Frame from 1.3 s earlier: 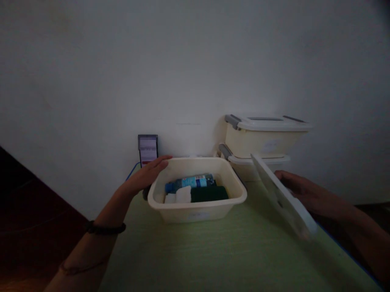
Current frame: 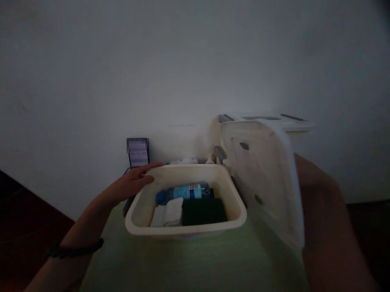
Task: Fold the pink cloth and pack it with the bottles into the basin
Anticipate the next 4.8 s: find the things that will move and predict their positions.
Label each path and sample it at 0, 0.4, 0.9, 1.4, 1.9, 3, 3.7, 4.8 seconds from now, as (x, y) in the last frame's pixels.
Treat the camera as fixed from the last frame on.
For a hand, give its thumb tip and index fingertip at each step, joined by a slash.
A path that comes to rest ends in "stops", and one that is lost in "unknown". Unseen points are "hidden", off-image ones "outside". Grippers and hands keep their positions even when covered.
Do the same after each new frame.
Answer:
white box lid with grey handle: (265, 178) (236, 187) (210, 196) (185, 171) (191, 175) (188, 192) (190, 192) (188, 203)
left hand: (156, 177)/(164, 165) (158, 170)/(161, 162) (166, 165)/(171, 162) (142, 161)/(141, 141) (146, 163)/(148, 150) (153, 160)/(151, 149) (158, 165)/(159, 158) (167, 180)/(169, 171)
right hand: (252, 173)/(244, 160) (234, 177)/(223, 162) (205, 186)/(199, 177) (219, 166)/(216, 148) (221, 152)/(219, 143) (215, 158)/(222, 168) (212, 161)/(216, 166) (210, 171)/(206, 172)

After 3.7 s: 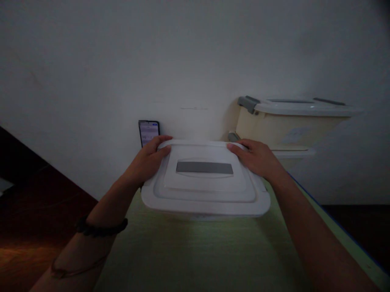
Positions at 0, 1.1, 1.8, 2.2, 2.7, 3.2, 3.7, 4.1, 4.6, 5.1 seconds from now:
white box lid with grey handle: (205, 175) (202, 185) stops
left hand: (172, 147)/(172, 139) (181, 161)/(182, 154) (193, 181)/(195, 172) (193, 185)/(193, 167) (194, 175)/(192, 165) (192, 173)/(189, 165) (192, 178)/(193, 157) (184, 155)/(181, 151) (175, 158)/(175, 151) (151, 196)/(167, 151)
right hand: (229, 145)/(231, 152) (226, 156)/(221, 158) (210, 159)/(216, 172) (210, 152)/(220, 175) (215, 147)/(220, 173) (218, 144)/(222, 172) (214, 159)/(215, 158) (212, 162)/(211, 152) (219, 155)/(217, 142) (209, 179)/(207, 158)

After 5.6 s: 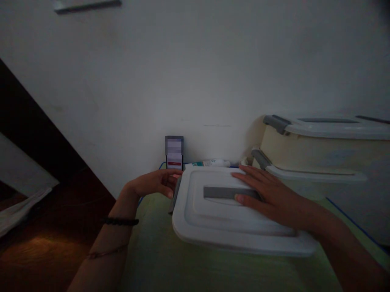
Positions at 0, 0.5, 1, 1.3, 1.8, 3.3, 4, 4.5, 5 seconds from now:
cream plastic storage box: (240, 252) (240, 252) (240, 252) (240, 252) (240, 252) (240, 252) (240, 252) (240, 252) (225, 215)
white box lid with grey handle: (235, 203) (235, 203) (235, 203) (235, 203) (235, 203) (235, 203) (235, 203) (235, 203) (228, 176)
left hand: (173, 200)/(187, 177) (177, 194)/(195, 175) (186, 192)/(192, 166) (189, 190)/(190, 167) (219, 193)/(216, 172) (217, 191)/(214, 172) (217, 191)/(215, 173) (197, 172)/(190, 160) (184, 156)/(186, 153)
right hand: (238, 199)/(233, 176) (238, 199)/(233, 176) (239, 200)/(233, 175) (239, 199)/(233, 175) (261, 182)/(248, 173) (285, 191)/(271, 195) (285, 193)/(277, 203) (283, 195)/(278, 207) (282, 168)/(270, 175)

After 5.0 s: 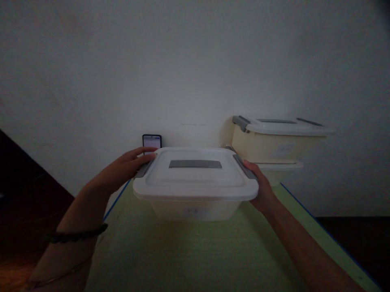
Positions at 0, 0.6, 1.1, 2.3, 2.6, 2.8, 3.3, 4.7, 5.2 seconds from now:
white box lid with grey handle: (196, 170) (187, 178) (184, 176) stops
cream plastic storage box: (275, 147) (275, 147) (275, 147) (275, 147) (291, 144) (315, 142) (335, 239) (278, 237) (278, 237)
white box lid with grey handle: (280, 126) (280, 126) (280, 126) (280, 126) (295, 117) (324, 108) (365, 189) (327, 219) (327, 219)
right hand: (242, 161)/(234, 168) (225, 169)/(217, 173) (221, 173)/(223, 188) (322, 129)/(318, 127) (367, 120)/(334, 122) outside/(371, 112) unknown

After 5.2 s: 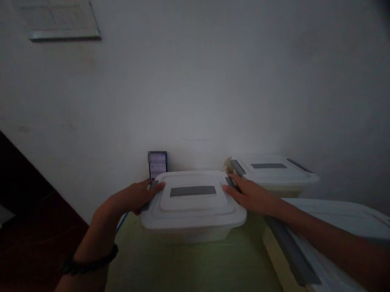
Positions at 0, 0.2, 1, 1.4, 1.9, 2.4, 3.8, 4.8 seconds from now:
cream plastic storage box: (194, 233) (193, 231) (199, 213) (224, 193) (299, 178) (286, 171) (281, 171) (281, 171)
white box lid with grey handle: (193, 197) (192, 197) (198, 178) (221, 158) (295, 147) (286, 150) stops
cream plastic storage box: (289, 264) (289, 264) (289, 264) (289, 264) (289, 264) hidden outside hidden
white box lid with grey handle: (338, 243) (338, 243) (338, 243) (338, 243) (338, 243) (338, 243) (257, 255) (228, 250)
right hand: (224, 186)/(226, 182) (223, 187)/(223, 177) (239, 169)/(231, 163) (273, 146)/(255, 139) (345, 142)/(329, 133) (326, 148)/(313, 142) (252, 202)/(250, 205) (228, 203)/(231, 211)

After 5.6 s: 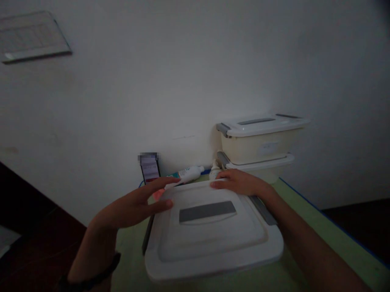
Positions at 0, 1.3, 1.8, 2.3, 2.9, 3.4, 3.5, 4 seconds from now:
white box lid with grey handle: (209, 222) (209, 222) (209, 222) (209, 222) (209, 222) (209, 222) (209, 222) (210, 209)
left hand: (172, 203)/(181, 183) (204, 221)/(199, 186) (204, 219)/(200, 185) (192, 224)/(194, 187) stops
right hand: (211, 184)/(215, 189) (238, 200)/(229, 198) (247, 194)/(237, 181) (223, 210)/(214, 203) (237, 186)/(246, 196) (201, 221)/(214, 210) (200, 221)/(215, 209) (214, 202)/(232, 192)

